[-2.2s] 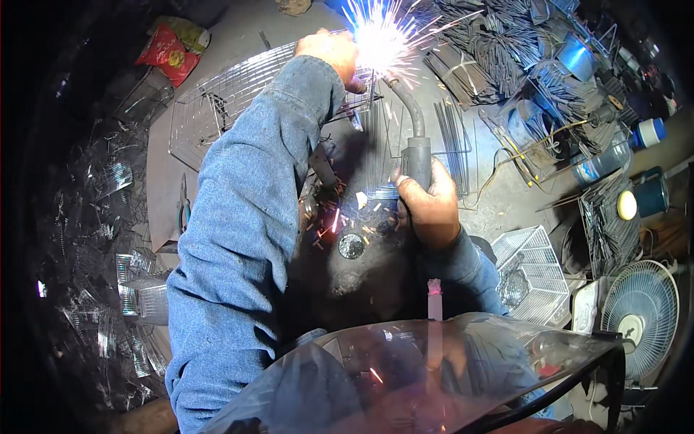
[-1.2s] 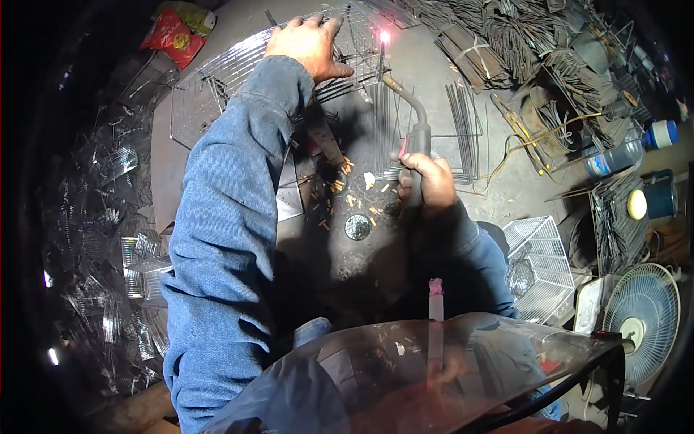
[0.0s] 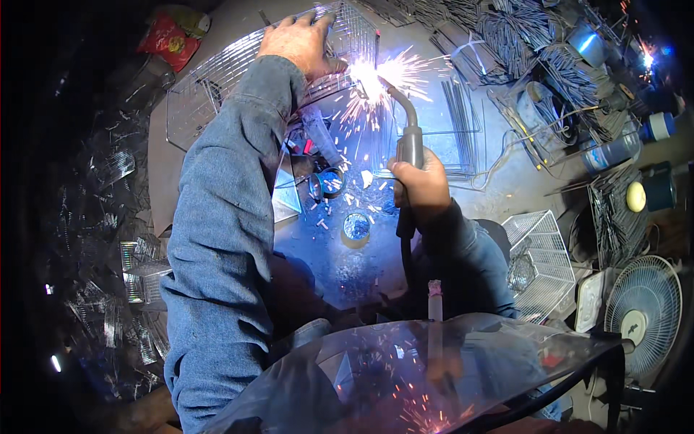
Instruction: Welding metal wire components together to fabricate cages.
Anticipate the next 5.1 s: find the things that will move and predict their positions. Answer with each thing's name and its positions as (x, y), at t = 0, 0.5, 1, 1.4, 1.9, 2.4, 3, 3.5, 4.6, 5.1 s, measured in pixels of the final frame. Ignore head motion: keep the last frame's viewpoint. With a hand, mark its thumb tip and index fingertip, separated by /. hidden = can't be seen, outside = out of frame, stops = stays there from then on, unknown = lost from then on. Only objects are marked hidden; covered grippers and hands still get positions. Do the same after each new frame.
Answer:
welding torch: (411, 139) (405, 147) (370, 283) (370, 283) (370, 283) (370, 283) (370, 283) (370, 283) (368, 269) (364, 233)
long wire cage: (255, 69) (255, 70) (237, 79) (237, 86) (294, 53) (240, 103) (240, 103) (258, 114) (264, 109) (276, 116)
small wire mesh panel: hidden hidden (534, 263) (515, 269) (554, 209) (328, 215) (297, 149) (300, 150) (285, 153) (269, 155)
left hand: (338, 68)/(331, 14) (336, 65)/(327, 15) (182, 58)/(184, 52) (193, 73)/(187, 64) (313, 109)/(317, 64) (294, 230)/(296, 210) (261, 157)/(247, 125) (269, 157)/(258, 126) (289, 139)/(276, 84) (270, 145)/(263, 91)
right hand: (397, 166)/(397, 162) (402, 170)/(410, 159) (524, 263)/(520, 261) (492, 268)/(497, 272) (562, 238)/(560, 233) (376, 195)/(381, 182) (354, 122)/(363, 110) (350, 131)/(354, 125) (355, 264)/(369, 258) (347, 208)/(347, 193)

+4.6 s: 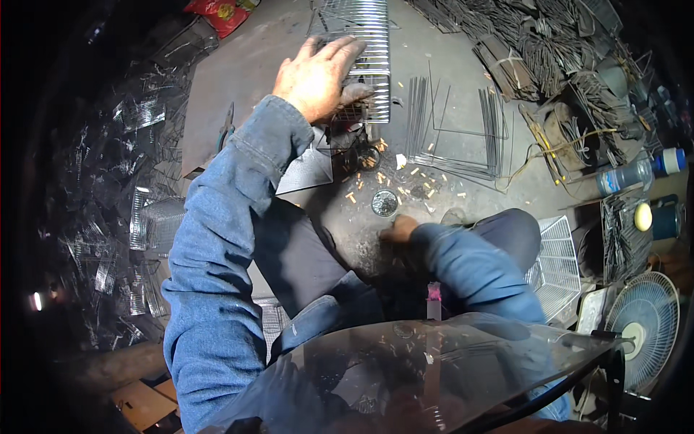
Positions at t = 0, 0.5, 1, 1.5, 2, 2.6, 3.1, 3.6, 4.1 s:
welding torch: (397, 239) (420, 180) (450, 180) (450, 182) (447, 189) (445, 189) stops
long wire cage: (356, 54) (362, 64) (360, 70) (356, 70) stops
small wire mesh panel: (360, 98) (346, 96) (341, 99) stops
left hand: (363, 89)/(364, 41) (344, 91)/(351, 43) (336, 96)/(346, 46) (335, 94)/(347, 47) (335, 92)/(344, 45) (334, 96)/(341, 45) (336, 97)/(342, 46) (337, 96)/(341, 45) (330, 91)/(340, 47)
right hand: (382, 235)/(395, 233) (399, 165)/(398, 154) (448, 191)/(437, 190) (446, 195)/(435, 202) (435, 208)/(435, 203) (439, 208)/(435, 204) (439, 210)/(436, 209) (437, 209)/(433, 204) (437, 212)/(431, 204)

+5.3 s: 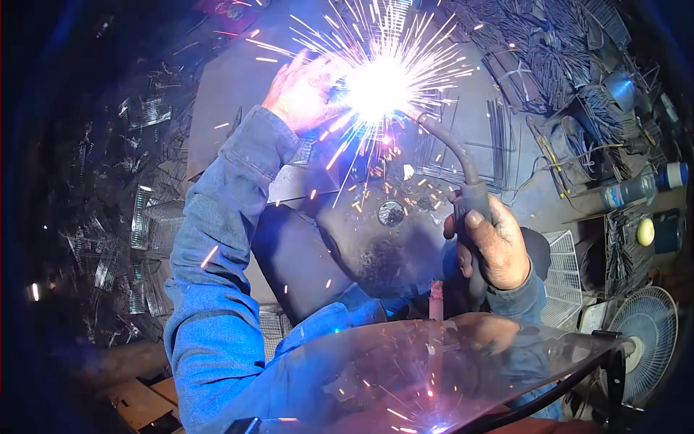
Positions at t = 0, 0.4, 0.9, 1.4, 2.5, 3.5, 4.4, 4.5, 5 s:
welding torch: (473, 195) (469, 197) (551, 132) (509, 127) (503, 136) (513, 150) (511, 149) (510, 150) (553, 176)
long wire cage: (371, 49) (369, 54) (386, 49) (385, 36) (353, 37) (376, 41) (375, 43) (376, 42) (370, 39)
small wire mesh panel: hidden (363, 114) (423, 100) (460, 55) hidden (459, 55) (457, 57) (458, 57) (457, 50)
left hand: (347, 103)/(347, 66) (346, 102)/(354, 61) (406, 117)/(405, 61) (428, 67)/(472, 30) (454, 57)/(463, 25) (427, 63)/(460, 16) (425, 40)/(462, 13) (428, 66)/(459, 18) (416, 79)/(427, 29)
right hand: (478, 211)/(458, 202) (473, 215)/(454, 202) (555, 141)/(535, 143) (503, 136)/(494, 138) (493, 149)/(494, 142) (506, 161)/(499, 165) (507, 159)/(496, 162) (501, 159)/(496, 160) (549, 223)/(534, 197)

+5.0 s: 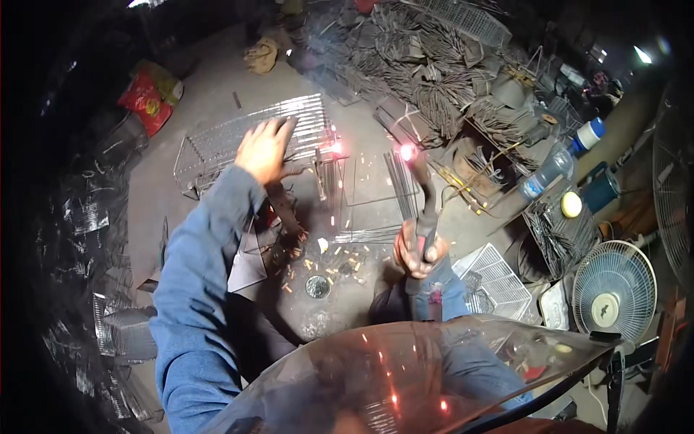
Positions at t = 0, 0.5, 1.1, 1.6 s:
welding torch: (427, 217) (353, 228) (348, 210) (359, 233)
long wire cage: (252, 143) (252, 124) (307, 152) hidden
small wire mesh panel: (325, 130) (328, 100) (364, 105) hidden
left hand: (296, 169)/(296, 120) (217, 94)/(218, 90) (208, 195)/(207, 188) (144, 329)/(137, 321)
right hand: (436, 257)/(413, 242) (355, 244)/(350, 240) (354, 228)/(353, 228) (355, 237)/(360, 233)

